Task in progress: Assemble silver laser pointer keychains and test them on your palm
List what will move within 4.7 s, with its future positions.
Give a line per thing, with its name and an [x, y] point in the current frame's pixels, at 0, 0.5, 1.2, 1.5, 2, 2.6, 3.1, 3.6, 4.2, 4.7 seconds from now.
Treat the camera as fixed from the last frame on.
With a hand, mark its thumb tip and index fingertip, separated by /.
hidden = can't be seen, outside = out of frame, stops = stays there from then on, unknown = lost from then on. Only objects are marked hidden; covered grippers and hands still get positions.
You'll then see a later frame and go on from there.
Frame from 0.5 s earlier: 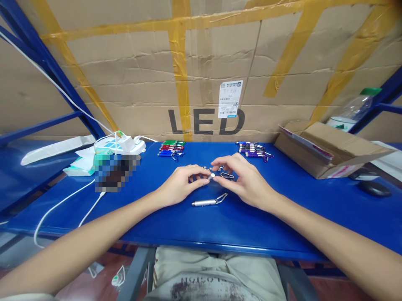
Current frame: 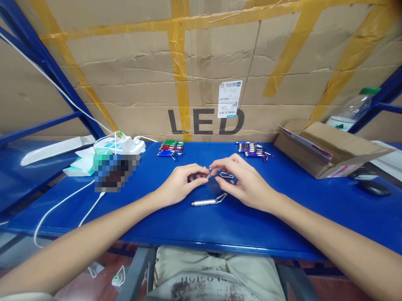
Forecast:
small silver end cap: [216, 185] [216, 185] [216, 185] [216, 185] [216, 185] [216, 185] hidden hidden [214, 174] [214, 175]
right hand: [219, 177]/[210, 171] [219, 179]/[207, 174] [234, 177]/[233, 176] [235, 186]/[233, 185] [226, 178]/[230, 179] [218, 178]/[223, 180] [216, 186]/[218, 189] [220, 171]/[217, 175] stops

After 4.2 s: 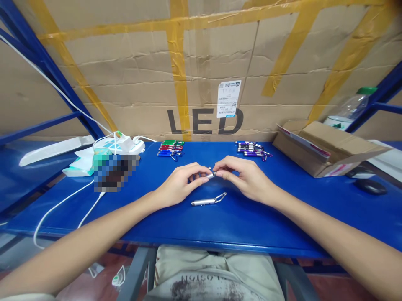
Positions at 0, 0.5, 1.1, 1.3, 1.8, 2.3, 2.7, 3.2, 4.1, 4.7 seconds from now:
small silver end cap: [214, 173] [214, 174] [213, 176] [213, 177] [212, 178] [212, 179] [212, 179] [213, 183] [212, 176] [212, 180]
right hand: [218, 172]/[216, 174] [218, 173]/[215, 175] [217, 175]/[213, 170] [217, 176]/[213, 171] [213, 179]/[214, 171] [211, 182]/[217, 178] [216, 180]/[218, 180] [214, 186]/[221, 179] [212, 173]/[215, 178] [210, 176]/[220, 186]

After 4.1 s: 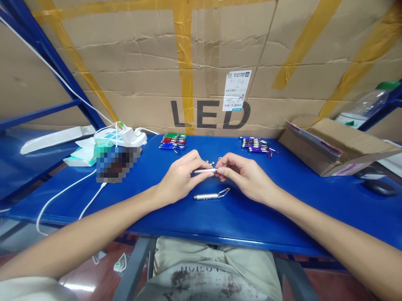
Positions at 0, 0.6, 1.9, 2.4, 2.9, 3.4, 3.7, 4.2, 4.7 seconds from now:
silver laser pointer body: [204, 171] [213, 175] [203, 167] [206, 171] stops
metal keychain clip: [233, 171] [233, 171] [233, 171] [227, 170] [222, 166] [219, 166] stops
left hand: [213, 174]/[213, 169] [213, 178]/[212, 176] [208, 167]/[209, 169] [212, 175]/[209, 172] stops
right hand: [216, 168]/[218, 173] [214, 171]/[224, 182] [228, 162]/[232, 164] [223, 171]/[230, 171] [219, 164]/[217, 168] [218, 163]/[221, 179] stops

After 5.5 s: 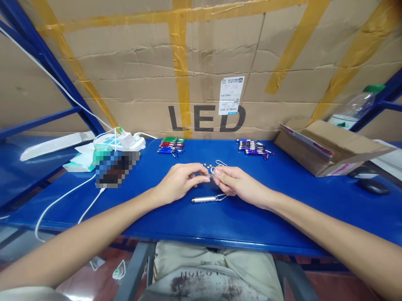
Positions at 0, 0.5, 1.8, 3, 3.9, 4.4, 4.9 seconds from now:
silver laser pointer body: [205, 175] [207, 175] [203, 189] stops
metal keychain clip: [214, 171] [214, 172] [220, 189] stops
left hand: [210, 179]/[207, 178] [210, 177]/[208, 177] [209, 191]/[208, 190] [198, 166]/[198, 162] [203, 164]/[202, 161] [203, 166]/[203, 164] [205, 169]/[203, 165]
right hand: [212, 169]/[219, 184] [212, 172]/[222, 186] [219, 184]/[236, 190] [223, 170]/[208, 160] [215, 173]/[209, 173] [218, 174]/[206, 168] [218, 174]/[213, 176]

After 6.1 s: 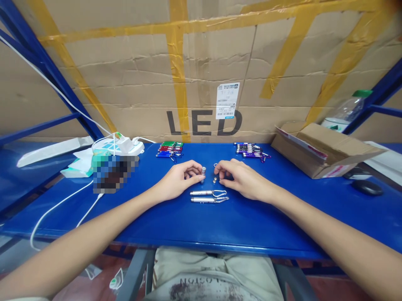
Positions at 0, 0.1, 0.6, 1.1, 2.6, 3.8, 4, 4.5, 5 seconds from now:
left hand: [206, 177]/[203, 173] [206, 177]/[203, 173] [205, 177]/[203, 173] [205, 177]/[203, 173] [212, 184]/[211, 180] [208, 180]/[211, 176] [207, 179]/[208, 176] [208, 180]/[209, 176] [209, 182]/[210, 179]
right hand: [222, 179]/[216, 177] [221, 181]/[216, 177] [219, 179]/[212, 177] [215, 182]/[209, 181] [214, 177]/[206, 163] [221, 173]/[212, 168] [224, 180]/[216, 177] [220, 178]/[212, 173] [215, 177]/[207, 166]

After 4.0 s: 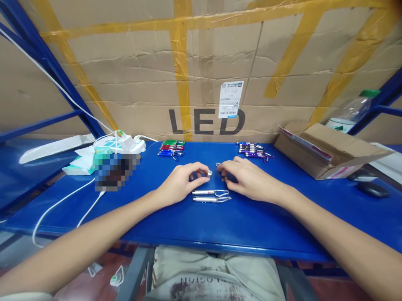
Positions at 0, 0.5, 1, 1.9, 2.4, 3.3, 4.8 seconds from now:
right hand: [226, 180]/[218, 176] [222, 178]/[214, 172] [217, 176]/[210, 166] [227, 180]/[222, 177] [225, 170]/[218, 163] [228, 169]/[219, 169] [218, 171]/[218, 173]

